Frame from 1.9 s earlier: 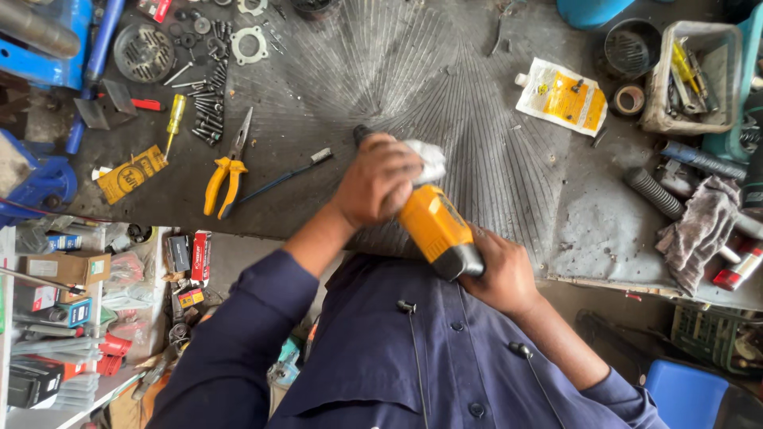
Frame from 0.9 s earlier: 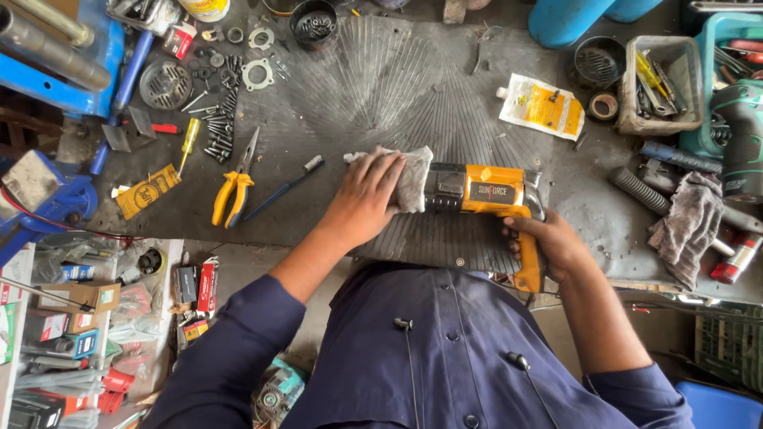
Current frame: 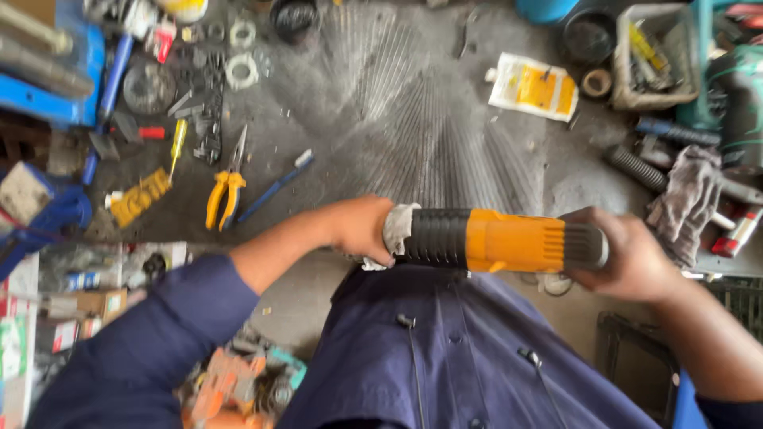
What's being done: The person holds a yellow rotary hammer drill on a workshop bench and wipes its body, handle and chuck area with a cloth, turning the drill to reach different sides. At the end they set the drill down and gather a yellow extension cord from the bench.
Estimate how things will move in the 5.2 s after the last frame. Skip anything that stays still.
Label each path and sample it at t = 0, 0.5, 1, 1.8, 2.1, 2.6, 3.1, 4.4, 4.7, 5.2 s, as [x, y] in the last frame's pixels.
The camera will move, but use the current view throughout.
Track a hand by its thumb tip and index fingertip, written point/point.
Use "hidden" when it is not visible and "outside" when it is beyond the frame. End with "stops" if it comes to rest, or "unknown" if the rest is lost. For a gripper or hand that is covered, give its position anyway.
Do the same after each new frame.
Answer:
yellow and black rotary hammer drill: [475, 240] [466, 232] [472, 219] [431, 201] [427, 196] [486, 205] [432, 193] [456, 198] [445, 196] [437, 204]
white wiping cloth: [398, 230] [393, 240] [402, 206] [320, 163] [306, 149] [436, 195] [354, 197] [394, 229] [403, 200] [284, 169]
left hand: [386, 267]/[390, 247] [391, 262]/[391, 245] [377, 218]/[382, 199] [300, 155]/[315, 157] [294, 175]/[316, 133] [431, 219]/[458, 170] [347, 220]/[362, 193] [463, 192]/[472, 143] [393, 189]/[392, 185] [275, 163]/[267, 149]
right hand: [562, 265]/[565, 221] [546, 255]/[564, 229] [516, 256]/[518, 244] [488, 242]/[500, 215] [468, 239]/[483, 214] [482, 237]/[495, 221] [440, 225]/[488, 169] [440, 221]/[491, 171] [440, 226]/[491, 172] [492, 189]/[516, 171]

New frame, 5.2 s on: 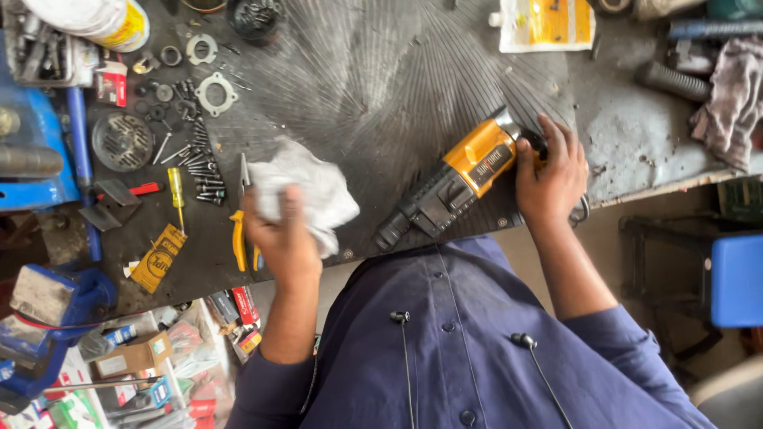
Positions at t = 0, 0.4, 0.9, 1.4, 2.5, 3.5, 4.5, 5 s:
yellow and black rotary hammer drill: [465, 174] [470, 170] [468, 175] [490, 131] [488, 121] [484, 118] [492, 131] [505, 131]
white wiping cloth: [305, 191] [369, 202] [425, 190] [436, 113] [432, 104] [443, 127] [462, 135] [438, 126]
left hand: [296, 188]/[279, 174] [369, 204]/[358, 207] [459, 229]/[430, 176] [475, 147]/[471, 112] [490, 126]/[421, 115] [520, 156]/[449, 131] [484, 158]/[479, 110] [481, 134]/[478, 114]
right hand: [522, 144]/[544, 118] [507, 174]/[520, 118] [487, 193]/[454, 145] [484, 161]/[495, 98] [494, 146]/[498, 97] [495, 143]/[493, 92] [489, 160]/[498, 102] [504, 158]/[503, 101]

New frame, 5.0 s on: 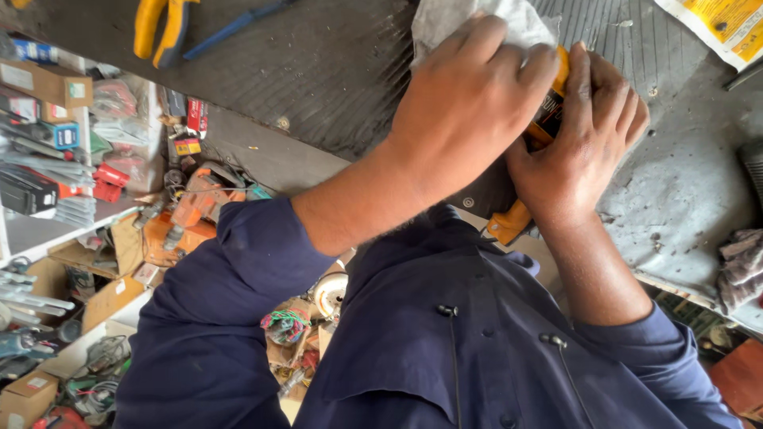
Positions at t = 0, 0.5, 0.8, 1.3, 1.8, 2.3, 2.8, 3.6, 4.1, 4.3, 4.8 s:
yellow and black rotary hammer drill: [551, 101] [538, 87] [542, 83] [533, 84] stops
white wiping cloth: [477, 26] [494, 36] [473, 31] [467, 108] [451, 178] [400, 182] [422, 214] [537, 166] [502, 150] [528, 160] [515, 155]
left hand: [520, 81]/[538, 47] [446, 48]/[510, 1] [412, 57]/[419, 15] [496, 122]/[489, 114] [427, 229]/[467, 183] [362, 262]/[403, 221] [393, 230]/[455, 180] [462, 177]/[451, 154] [462, 110]/[556, 14] [477, 180]/[513, 133] [472, 154]/[484, 129]
right hand: [524, 133]/[581, 57] [529, 139]/[597, 53] [544, 139]/[597, 53] [522, 185]/[596, 133] [486, 155]/[475, 145] [454, 187]/[413, 148] [450, 238]/[465, 206] [592, 191]/[632, 157] [521, 135]/[556, 110] [500, 184]/[528, 197] [575, 151]/[613, 132]

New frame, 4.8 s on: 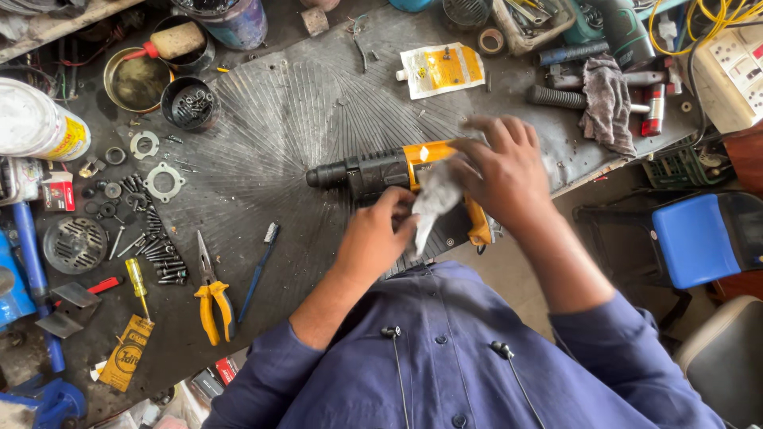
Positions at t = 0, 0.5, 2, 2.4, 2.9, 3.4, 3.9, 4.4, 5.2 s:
yellow and black rotary hammer drill: [408, 168] [392, 158] [379, 169] [388, 163] [389, 160] [391, 163] [396, 155] [388, 178] [410, 196]
white wiping cloth: [435, 198] [432, 150] [411, 155] [423, 127] [413, 138] [416, 133] [433, 125] [442, 139] [451, 172]
left hand: [417, 217]/[411, 203] [379, 198]/[376, 141] [384, 189]/[369, 139] [385, 188]/[372, 136] [384, 190]/[369, 134] [385, 191]/[367, 136] [383, 191]/[363, 138] [395, 216]/[352, 168] [445, 218]/[414, 167]
right hand: [455, 172]/[458, 152] [398, 173]/[442, 123] [387, 159]/[409, 123] [398, 182]/[415, 136] [390, 184]/[418, 136] [381, 205]/[421, 141] [421, 142]/[458, 128] [438, 166]/[453, 137] [472, 193]/[468, 183]

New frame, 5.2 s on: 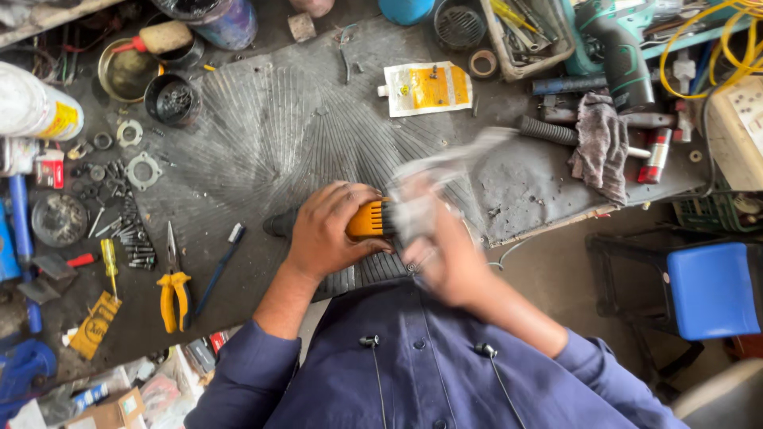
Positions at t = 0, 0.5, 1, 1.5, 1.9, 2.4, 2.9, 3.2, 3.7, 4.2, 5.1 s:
yellow and black rotary hammer drill: [364, 220] [365, 221] [366, 221] [365, 210] [365, 220] [372, 210] [352, 226] [367, 219] [354, 221] [362, 201] [389, 217]
white wiping cloth: [423, 197] [384, 212] [399, 221] [412, 228] [425, 254] [420, 247] [374, 262] [301, 236] [260, 222] [232, 209] [351, 201]
left hand: [397, 247]/[373, 192] [360, 199]/[364, 199] [356, 199]/[361, 198] [353, 186]/[366, 190] [350, 196]/[364, 198] [374, 147]/[371, 157] [381, 275]/[404, 224] [285, 235]/[270, 229] [222, 231]/[219, 223] [183, 217]/[180, 213] [356, 240]/[352, 207]
right hand: [436, 223]/[433, 211] [378, 248]/[395, 200] [392, 255]/[379, 179] [431, 204]/[409, 197] [425, 205]/[405, 196] [462, 224]/[460, 209] [397, 320]/[404, 272] [449, 265]/[464, 242] [433, 277]/[455, 256] [397, 245]/[440, 216] [462, 156]/[457, 177]

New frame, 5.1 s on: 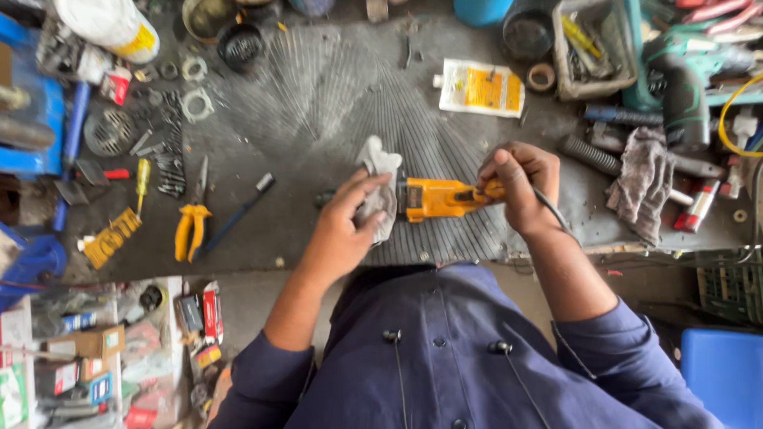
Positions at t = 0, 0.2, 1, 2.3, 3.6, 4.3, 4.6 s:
yellow and black rotary hammer drill: [415, 198] [418, 199] [417, 198] [424, 200] [442, 206] [425, 214] [415, 216]
white wiping cloth: [379, 181] [378, 200] [338, 264] [444, 201] [413, 221] [448, 250] [481, 228]
left hand: [377, 213]/[382, 178] [372, 227]/[377, 184] [349, 259]/[356, 238] [449, 226]/[452, 170] [412, 250]/[426, 203] [449, 291]/[469, 246] [478, 232]/[480, 203]
right hand: [502, 150]/[491, 173] [499, 157]/[489, 178] [491, 150]/[481, 170] [487, 140]/[478, 173] [513, 239]/[500, 244] [509, 289]/[504, 295] [500, 294]/[488, 290]

